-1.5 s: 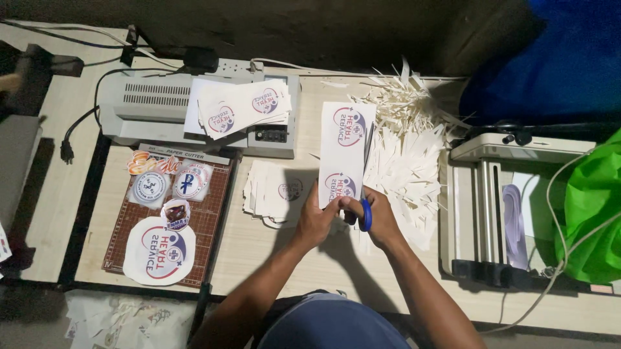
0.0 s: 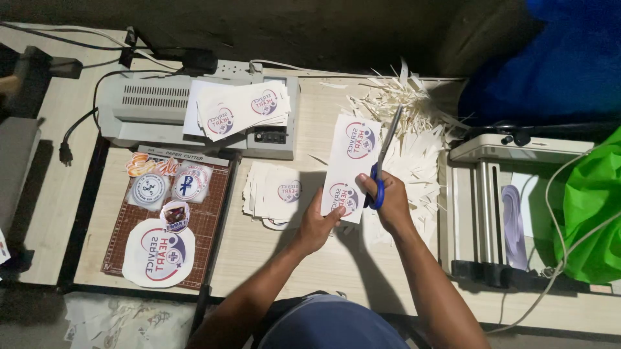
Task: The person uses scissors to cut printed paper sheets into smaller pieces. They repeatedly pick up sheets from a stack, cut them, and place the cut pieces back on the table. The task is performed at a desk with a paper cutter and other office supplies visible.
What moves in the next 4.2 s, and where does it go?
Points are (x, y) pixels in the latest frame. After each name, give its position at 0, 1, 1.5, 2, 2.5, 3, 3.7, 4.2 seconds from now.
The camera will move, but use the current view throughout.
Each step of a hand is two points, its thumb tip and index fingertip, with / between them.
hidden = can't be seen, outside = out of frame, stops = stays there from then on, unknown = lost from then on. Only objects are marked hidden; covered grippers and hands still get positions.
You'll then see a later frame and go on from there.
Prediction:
blue-handled scissors: (379, 169) (399, 168) (377, 183) (351, 199) (338, 210) (340, 206) (347, 196) (354, 193)
paper sheet with two heart logos: (350, 168) (340, 187) (334, 168) (317, 137) (316, 130) (318, 128) (333, 141) (337, 150)
left hand: (342, 207)/(339, 189) (307, 189)/(311, 175) (325, 185)/(325, 179) (319, 174)/(316, 165) (321, 170)/(315, 159) (321, 168)/(316, 155) (332, 182)/(328, 168) (335, 191)/(332, 177)
right hand: (361, 176)/(359, 184) (377, 189)/(380, 186) (349, 199)/(352, 197) (334, 218)/(336, 214) (323, 231)/(326, 231) (324, 228)/(329, 233) (331, 215)/(336, 223) (336, 210)/(336, 213)

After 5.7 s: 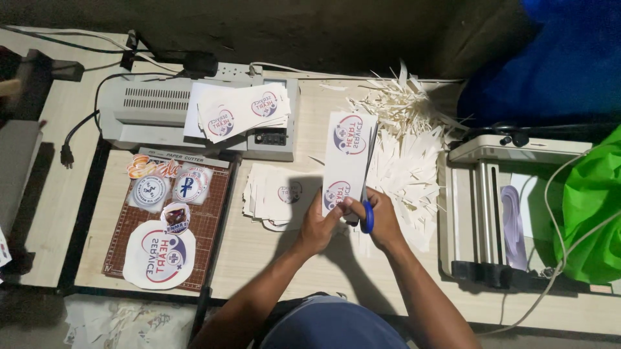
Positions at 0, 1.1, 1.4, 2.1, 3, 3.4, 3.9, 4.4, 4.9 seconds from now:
blue-handled scissors: (366, 189) (378, 197) (392, 183) (379, 187) (338, 185) (341, 182) (330, 170) (351, 163) (398, 190)
paper sheet with two heart logos: (346, 164) (337, 190) (293, 158) (242, 115) stops
left hand: (342, 206)/(340, 189) (313, 180)/(313, 178) (276, 166)/(275, 165) (225, 126)/(228, 123) (296, 218)/(295, 195) (295, 223)/(297, 197) (294, 225)/(296, 198) (296, 224)/(298, 197) (330, 226)/(331, 204)
right hand: (347, 199)/(343, 198) (361, 221)/(366, 217) (372, 197)/(370, 196) (361, 203)/(361, 206) (341, 205)/(347, 198) (343, 203)/(349, 189) (336, 188)/(339, 178) (355, 181)/(355, 170) (381, 202)/(394, 201)

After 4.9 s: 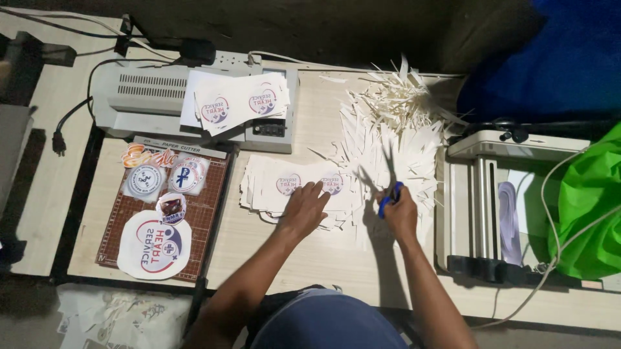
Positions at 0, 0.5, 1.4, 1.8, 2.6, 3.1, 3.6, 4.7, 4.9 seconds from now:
blue-handled scissors: (393, 181) (379, 183) (379, 181) (378, 180) (378, 188) (374, 189) (369, 193) (362, 183) (368, 190)
left hand: (325, 216)/(326, 194) (323, 210)/(327, 193) (325, 208)/(327, 197) (324, 200)/(325, 196) (323, 206)/(321, 196) (321, 209)/(318, 200) (322, 211)/(319, 203) (318, 198)/(315, 184) (329, 206)/(325, 194)
right hand: (377, 193)/(389, 193) (377, 204)/(384, 194) (378, 202)/(384, 190) (378, 203)/(384, 191) (362, 204)/(367, 204) (358, 202)/(360, 202) (356, 202)/(357, 203) (346, 199)/(350, 200) (352, 209)/(356, 210)

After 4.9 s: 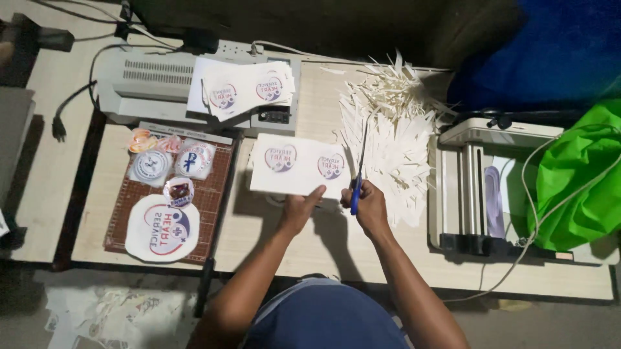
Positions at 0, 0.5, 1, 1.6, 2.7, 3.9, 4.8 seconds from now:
blue-handled scissors: (359, 175) (364, 203) (350, 243) (350, 240) (338, 202) (388, 142) (374, 177)
paper sheet with two heart logos: (302, 166) (308, 183) (295, 188) (303, 186) (292, 165) (338, 202) (304, 165)
left hand: (323, 188)/(319, 179) (328, 201)/(324, 190) (335, 207)/(326, 187) (341, 206)/(335, 190) (324, 193)/(324, 184) (313, 230)/(325, 220) (333, 189)/(335, 186)
right hand: (344, 192)/(348, 194) (344, 218)/(347, 217) (330, 263)/(332, 257) (331, 258)/(334, 257) (317, 216)/(320, 220) (360, 161)/(364, 155) (348, 189)/(354, 188)

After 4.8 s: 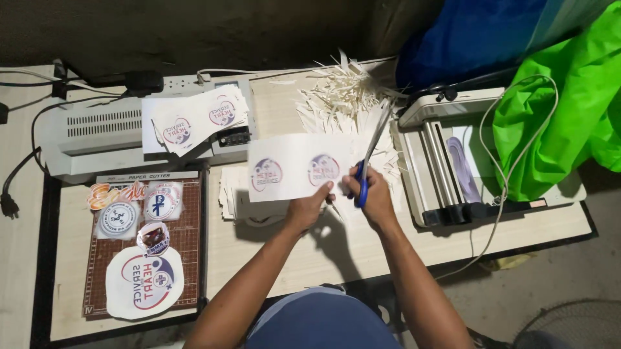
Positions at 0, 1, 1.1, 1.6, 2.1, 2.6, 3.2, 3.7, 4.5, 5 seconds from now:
blue-handled scissors: (366, 162) (336, 203) (336, 202) (342, 189) (343, 189) (371, 175) (348, 188) (326, 213) (329, 204) (328, 202)
paper sheet with two heart logos: (297, 169) (285, 156) (284, 156) (296, 162) (299, 161) (309, 168) (309, 157) (304, 139) (311, 150) (309, 153)
left hand: (330, 184)/(330, 181) (324, 169)/(321, 161) (324, 169)/(321, 162) (331, 180)/(329, 175) (331, 183)/(330, 179) (321, 206)/(322, 205) (306, 193)/(299, 192) (304, 175)/(303, 172) (310, 189)/(310, 186) (310, 190)/(310, 186)
right hand: (346, 180)/(349, 178) (321, 223)/(324, 227) (322, 223)/(325, 228) (326, 206)/(329, 211) (327, 203)/(332, 212) (354, 190)/(350, 191) (332, 204)/(334, 205) (312, 233)/(315, 234) (314, 222)/(318, 227) (314, 221)/(320, 228)

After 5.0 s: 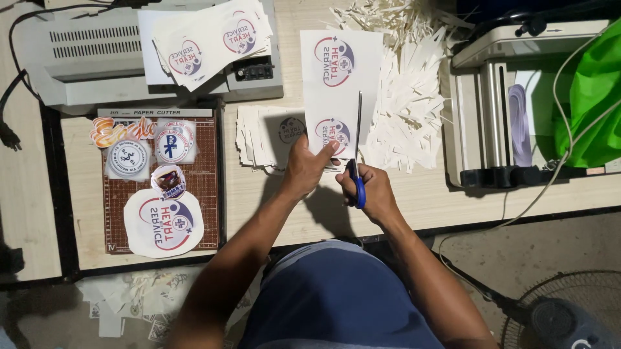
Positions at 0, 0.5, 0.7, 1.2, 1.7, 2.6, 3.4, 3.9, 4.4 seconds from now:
blue-handled scissors: (356, 155) (364, 143) (364, 141) (375, 125) (403, 109) (386, 139) (374, 141) (340, 177) (341, 172)
paper sheet with two heart logos: (340, 94) (349, 108) (347, 107) (348, 116) (356, 135) (320, 161) (322, 110) (312, 82) (314, 80)
left hand: (337, 141)/(336, 135) (341, 155)/(338, 147) (340, 154)/(337, 145) (344, 161)/(340, 150) (344, 177)/(341, 165) (295, 138)/(309, 131) (328, 150)/(323, 141) (317, 125)/(312, 112) (321, 124)/(315, 112)
right hand: (337, 176)/(343, 184) (343, 158)/(341, 160) (342, 155)/(340, 160) (351, 144)/(346, 143) (374, 120)/(375, 116) (369, 168)/(371, 155) (351, 159)/(355, 159) (324, 202)/(328, 199) (326, 195)/(332, 202)

